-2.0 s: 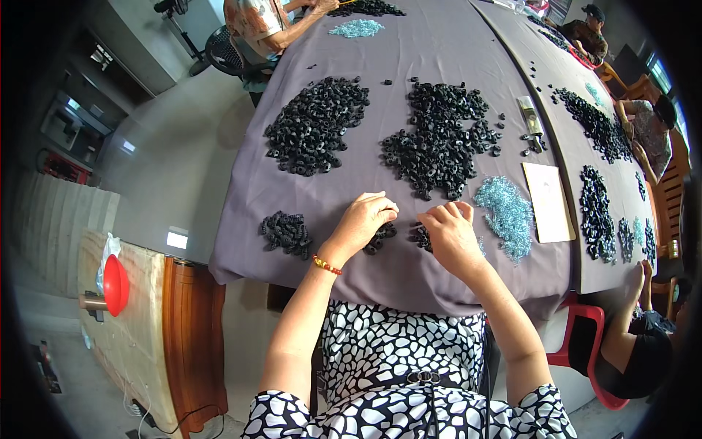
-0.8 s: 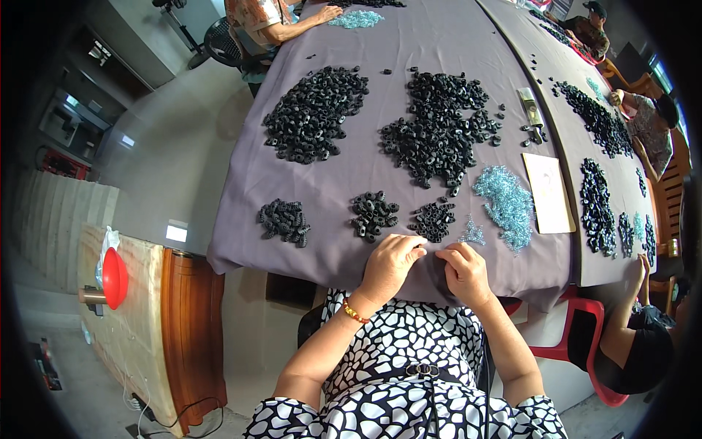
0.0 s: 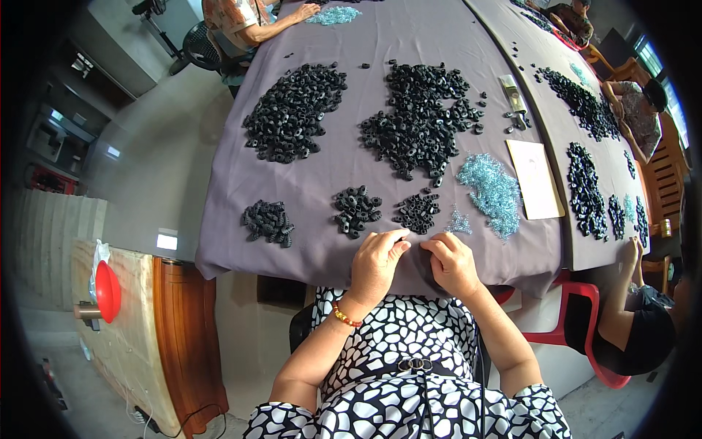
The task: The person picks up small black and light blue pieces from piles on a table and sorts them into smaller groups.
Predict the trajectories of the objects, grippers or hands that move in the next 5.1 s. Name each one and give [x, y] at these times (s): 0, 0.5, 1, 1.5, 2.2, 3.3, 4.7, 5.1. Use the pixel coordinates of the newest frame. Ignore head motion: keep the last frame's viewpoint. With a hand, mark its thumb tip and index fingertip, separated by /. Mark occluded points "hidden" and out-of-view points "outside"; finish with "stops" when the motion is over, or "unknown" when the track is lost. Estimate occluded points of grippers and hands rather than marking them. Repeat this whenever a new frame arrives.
left hand: [409, 243]/[406, 230] [413, 246]/[408, 235] [420, 251]/[421, 246] [417, 247]/[420, 244] [422, 248]/[419, 244] stops
right hand: [435, 252]/[426, 243] [437, 255]/[429, 244] [475, 247]/[466, 228] [475, 247]/[466, 228] [468, 248]/[457, 227] [472, 244]/[462, 224] [456, 236]/[450, 220] [447, 227]/[446, 219]

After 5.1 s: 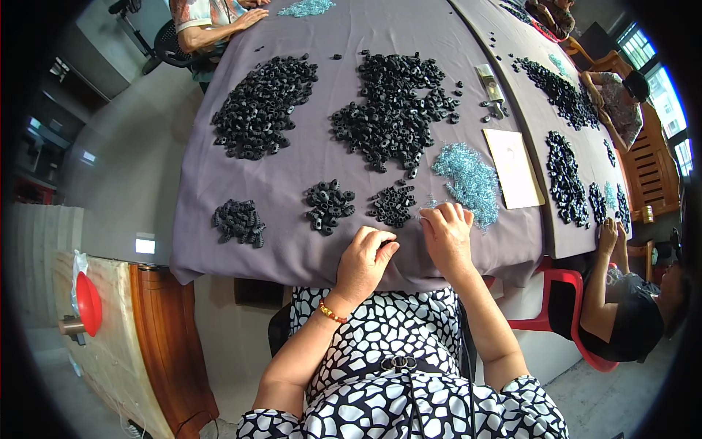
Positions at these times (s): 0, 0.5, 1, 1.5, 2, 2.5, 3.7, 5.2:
left hand: [397, 241]/[391, 234] [396, 243]/[391, 233] [393, 245]/[393, 240] [382, 234]/[390, 235] [383, 241]/[391, 234] [391, 249]/[394, 235] stops
right hand: [423, 219]/[423, 211] [417, 218]/[423, 212] [416, 227]/[414, 221] [406, 239]/[404, 235] [406, 239]/[405, 232] [406, 241]/[405, 237] [407, 239]/[403, 225] [406, 241]/[405, 232]

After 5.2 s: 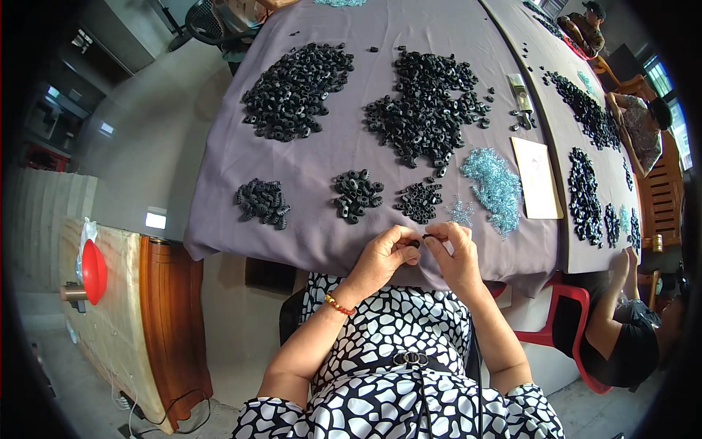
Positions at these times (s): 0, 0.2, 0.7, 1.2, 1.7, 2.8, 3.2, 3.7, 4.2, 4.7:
right hand: [430, 238]/[430, 229] [426, 239]/[425, 233] [425, 239]/[422, 233] [424, 237]/[423, 237] [425, 237]/[428, 244] [427, 234]/[426, 255] [423, 238]/[424, 253] [427, 236]/[422, 253] [427, 234]/[421, 250] [423, 240]/[425, 256]

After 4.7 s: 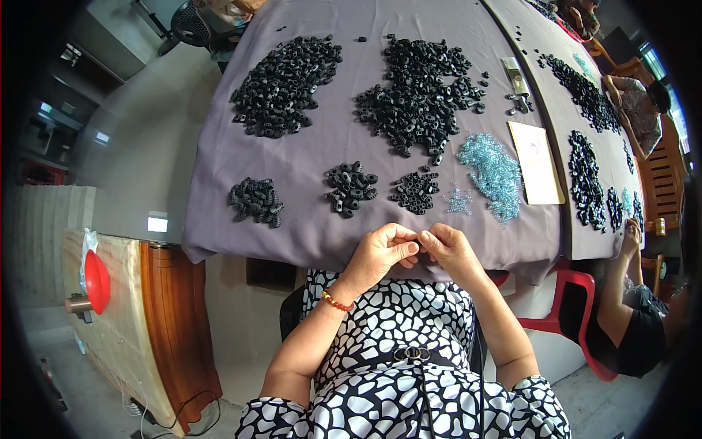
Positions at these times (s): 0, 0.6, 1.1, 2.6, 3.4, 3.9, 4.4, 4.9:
black plastic housing: [418, 243] [417, 243] [418, 243] [420, 242] [419, 241] [421, 240] [409, 227] hidden
right hand: [421, 231]/[424, 247] [422, 232]/[422, 243] [424, 230]/[426, 250] [410, 257]/[426, 243] [410, 250]/[427, 245] [414, 251]/[429, 237] [430, 232]/[431, 226] [430, 230]/[430, 226]

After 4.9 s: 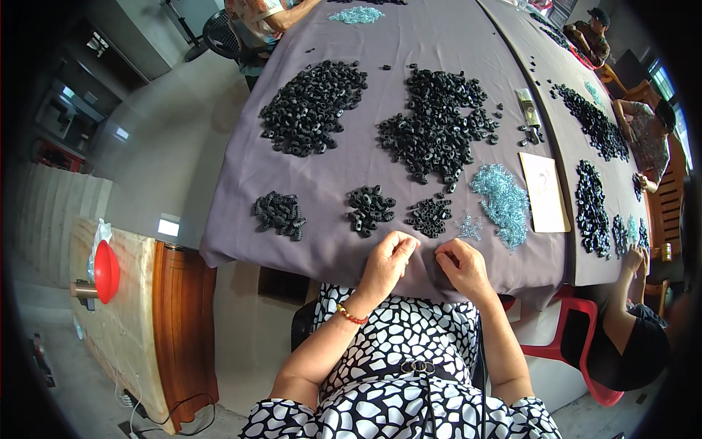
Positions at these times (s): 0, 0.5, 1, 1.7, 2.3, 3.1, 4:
left hand: [413, 237]/[417, 245] [395, 222]/[391, 214] [389, 217]/[383, 214] [405, 242]/[402, 237] stops

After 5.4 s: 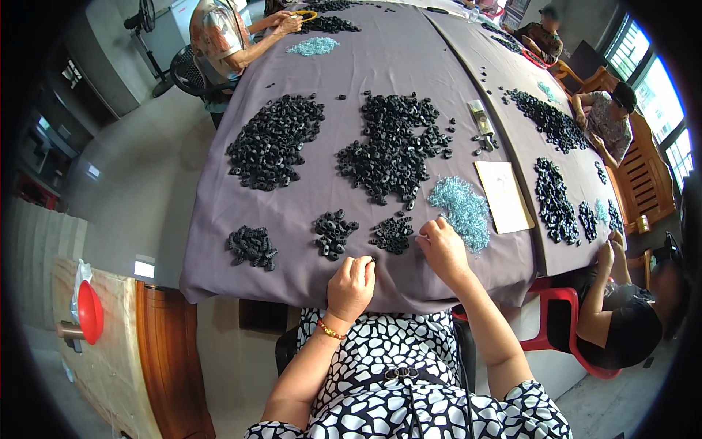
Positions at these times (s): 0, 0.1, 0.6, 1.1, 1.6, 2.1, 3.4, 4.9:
black plastic housing: [374, 260] [373, 261] [373, 261] [365, 255] [384, 263] [386, 266] stops
left hand: [371, 261]/[368, 259] [371, 261]/[368, 260] [371, 261]/[369, 259] [365, 256]/[359, 251] [383, 261]/[382, 262] [385, 266]/[382, 264] [389, 269]/[390, 261] [388, 269]/[391, 260]
right hand: [420, 237]/[426, 230] [417, 238]/[424, 231] [420, 233]/[428, 228] [423, 231]/[425, 224] [405, 260]/[402, 253] [404, 261]/[407, 261] [406, 260]/[405, 256] [399, 264]/[398, 257]

